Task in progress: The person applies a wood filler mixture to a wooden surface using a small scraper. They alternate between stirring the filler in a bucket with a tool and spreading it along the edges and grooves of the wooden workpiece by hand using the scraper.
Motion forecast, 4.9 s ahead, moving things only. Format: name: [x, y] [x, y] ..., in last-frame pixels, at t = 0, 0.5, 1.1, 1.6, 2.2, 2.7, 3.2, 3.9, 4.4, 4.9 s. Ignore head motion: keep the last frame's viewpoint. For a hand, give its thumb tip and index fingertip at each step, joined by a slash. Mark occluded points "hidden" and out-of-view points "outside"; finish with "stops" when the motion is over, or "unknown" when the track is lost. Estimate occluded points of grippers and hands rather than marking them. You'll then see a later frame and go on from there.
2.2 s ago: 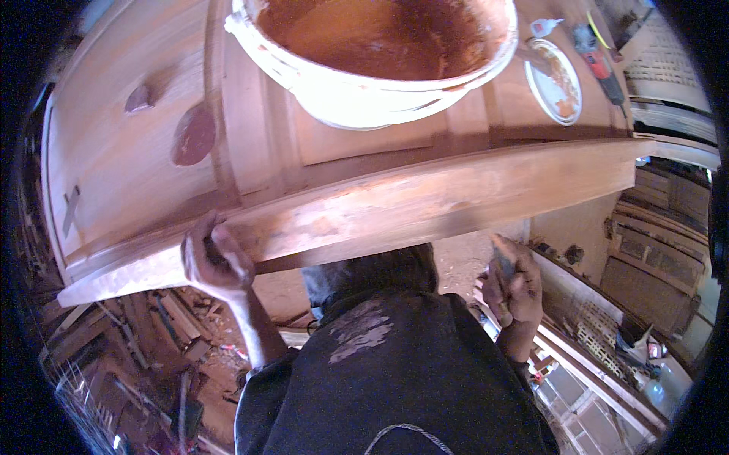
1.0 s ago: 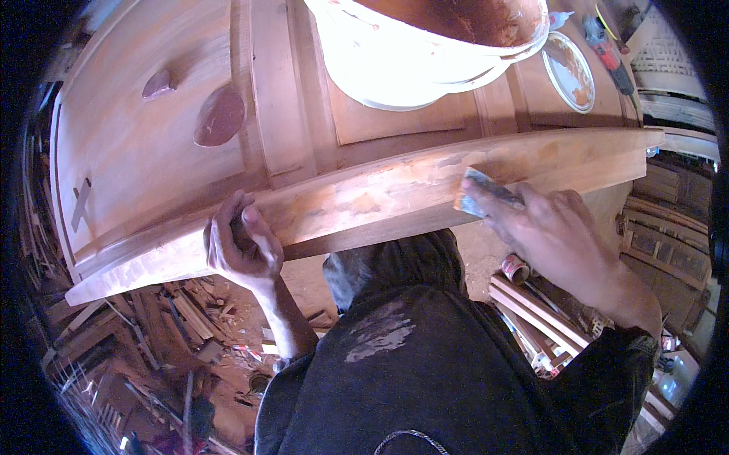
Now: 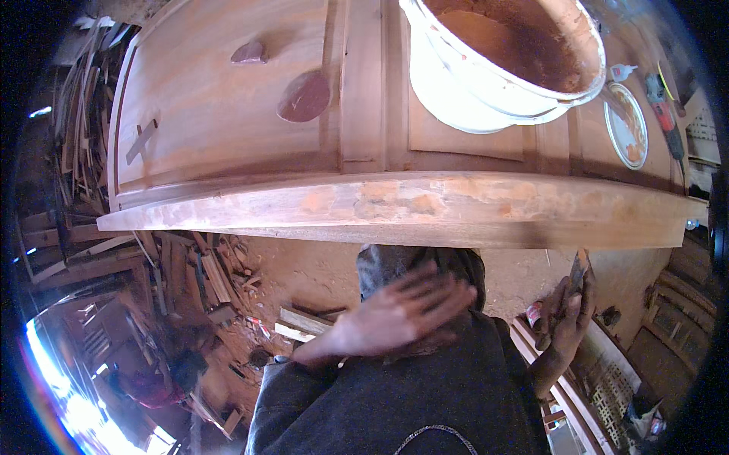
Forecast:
metal putty scraper with a wooden handle: [575, 280] [587, 300] [590, 326] [614, 346] [657, 310] [668, 258] [667, 251] [664, 239] [670, 230] [678, 229]
left hand: [440, 345]/[465, 295] [457, 294]/[489, 241] [554, 229]/[584, 170] [641, 248]/[669, 222] [650, 208]/[669, 180] [643, 212]/[656, 177] [640, 220]/[650, 186] [645, 224]/[648, 186] stops
right hand: [580, 292]/[581, 254] [588, 317]/[587, 278] [602, 328]/[597, 301] [625, 349]/[618, 330] [662, 313]/[661, 292] [669, 260]/[669, 248] [661, 255]/[671, 241] [659, 246]/[668, 230] [665, 237]/[674, 222] [675, 250]/[681, 223]

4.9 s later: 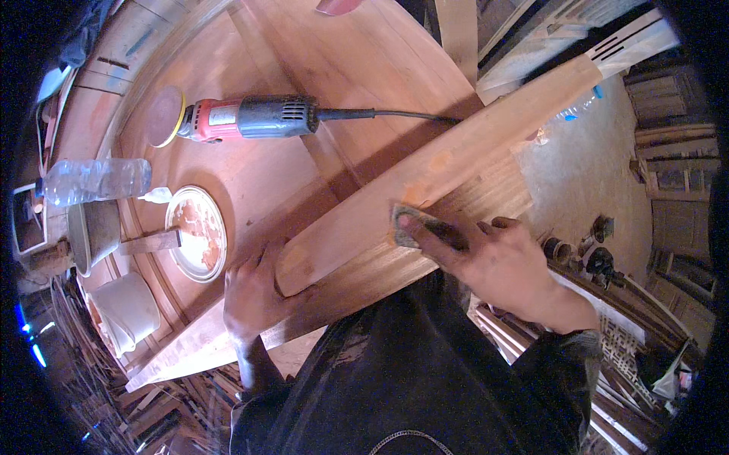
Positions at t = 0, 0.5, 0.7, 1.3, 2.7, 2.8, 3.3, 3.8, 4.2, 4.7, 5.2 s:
metal putty scraper with a wooden handle: [428, 227] [437, 235] [445, 233] [447, 204] [496, 195] [476, 214] [495, 216] [515, 168] [476, 201] [481, 190] [503, 195]
right hand: [458, 260]/[411, 221] [440, 259]/[430, 216] [441, 254]/[435, 216] [485, 234]/[438, 198] [503, 216]/[497, 163] [477, 239]/[474, 190] [504, 239]/[490, 194] [538, 192]/[506, 165] [492, 236]/[473, 194] [504, 208]/[481, 184] [495, 209]/[507, 167]

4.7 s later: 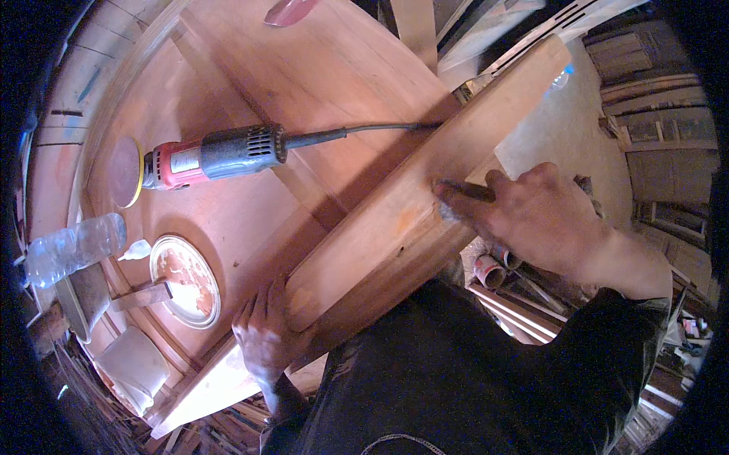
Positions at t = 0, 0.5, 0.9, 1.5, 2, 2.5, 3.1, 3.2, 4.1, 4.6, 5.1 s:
metal putty scraper with a wooden handle: [464, 197] [485, 193] [472, 185] [478, 183] [497, 183] [477, 190] [514, 157] [515, 159] [491, 187] [514, 168] [519, 150]
left hand: [311, 321]/[275, 278] [314, 315]/[273, 280] [312, 316]/[273, 277] [309, 321]/[267, 285] [319, 317]/[275, 277] [316, 319]/[269, 277] [312, 319]/[268, 282] [314, 317]/[269, 279] [317, 318]/[271, 280] [317, 316]/[268, 275] [294, 319]/[252, 288]
right hand: [489, 212]/[462, 189] [478, 207]/[486, 164] [462, 206]/[471, 164] [481, 213]/[458, 172] [504, 208]/[495, 162] [475, 214]/[479, 172] [519, 180]/[503, 146] [520, 182]/[506, 146] [501, 210]/[483, 170] [520, 193]/[503, 156] [528, 170]/[507, 132]

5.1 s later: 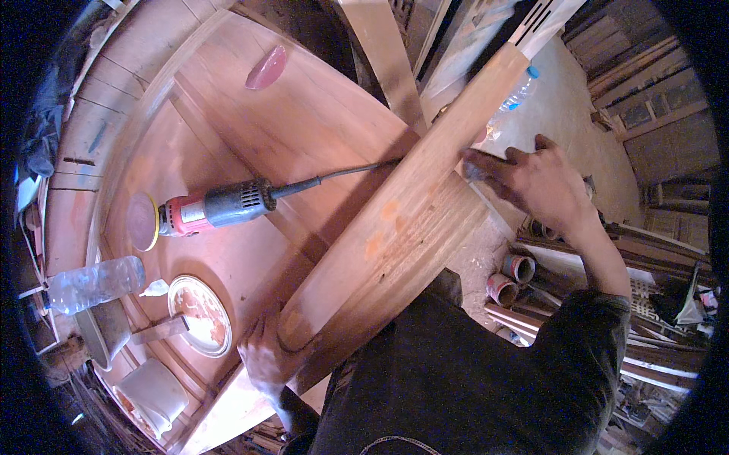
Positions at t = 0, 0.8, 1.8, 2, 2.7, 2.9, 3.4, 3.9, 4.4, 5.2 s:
metal putty scraper with a wooden handle: [485, 167] [502, 167] [413, 274] [412, 274] [407, 272] [409, 275] [414, 254] [412, 268] [388, 258] [438, 273]
left hand: [299, 343]/[259, 317] [303, 339]/[271, 319] [320, 337]/[284, 306] [313, 335]/[284, 309] [316, 339]/[277, 319] [317, 339]/[276, 313] [308, 340]/[266, 315] [314, 339]/[281, 311] [308, 338]/[281, 313] [333, 332]/[298, 287]
right hand: [498, 185]/[469, 153] [495, 177]/[496, 143] [424, 303]/[399, 270] [437, 302]/[396, 275] [428, 304]/[394, 267] [426, 302]/[395, 268] [444, 276]/[399, 250] [427, 295]/[396, 267] [418, 274]/[378, 259] [435, 295]/[438, 245]

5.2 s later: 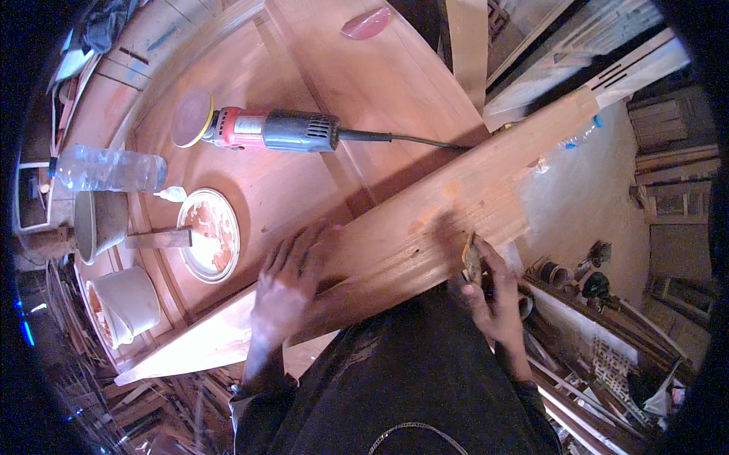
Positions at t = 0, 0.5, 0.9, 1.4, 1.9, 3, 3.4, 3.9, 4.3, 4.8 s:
metal putty scraper with a wooden handle: [472, 266] [518, 267] [482, 275] [443, 278] [473, 288] [506, 259] [447, 283] [233, 322] [147, 315] [99, 306]
left hand: [347, 293]/[331, 234] [403, 286]/[403, 231] [352, 265]/[343, 224] [352, 264]/[332, 220] [347, 257]/[330, 217] [357, 281]/[331, 232] [376, 358]/[358, 310] [191, 384]/[180, 370] [159, 382]/[160, 375] [175, 355]/[172, 355]
right hand: [463, 286]/[479, 240] [508, 278]/[518, 245] [471, 289]/[488, 254] [436, 289]/[444, 265] [479, 290]/[466, 284] [504, 255]/[522, 255] [448, 280]/[467, 266] [222, 322]/[239, 312] [102, 297]/[88, 297] [100, 310]/[95, 305]

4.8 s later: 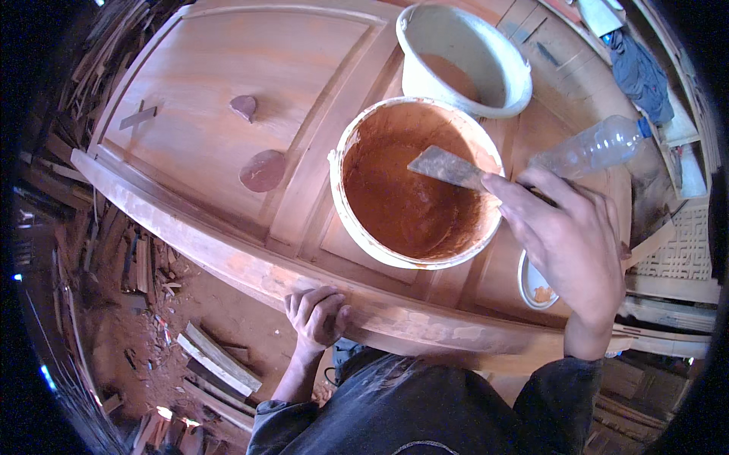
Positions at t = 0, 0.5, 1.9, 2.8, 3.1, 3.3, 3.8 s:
metal putty scraper with a wooden handle: [473, 177] [401, 187] [406, 200] [459, 187] [467, 187] [472, 186] [484, 186]
right hand: [517, 216]/[498, 183] [435, 212]/[441, 212] [446, 211]/[449, 213] [487, 189]/[469, 176] [416, 192]/[422, 194] [449, 221]/[455, 220] [513, 188]/[504, 177]

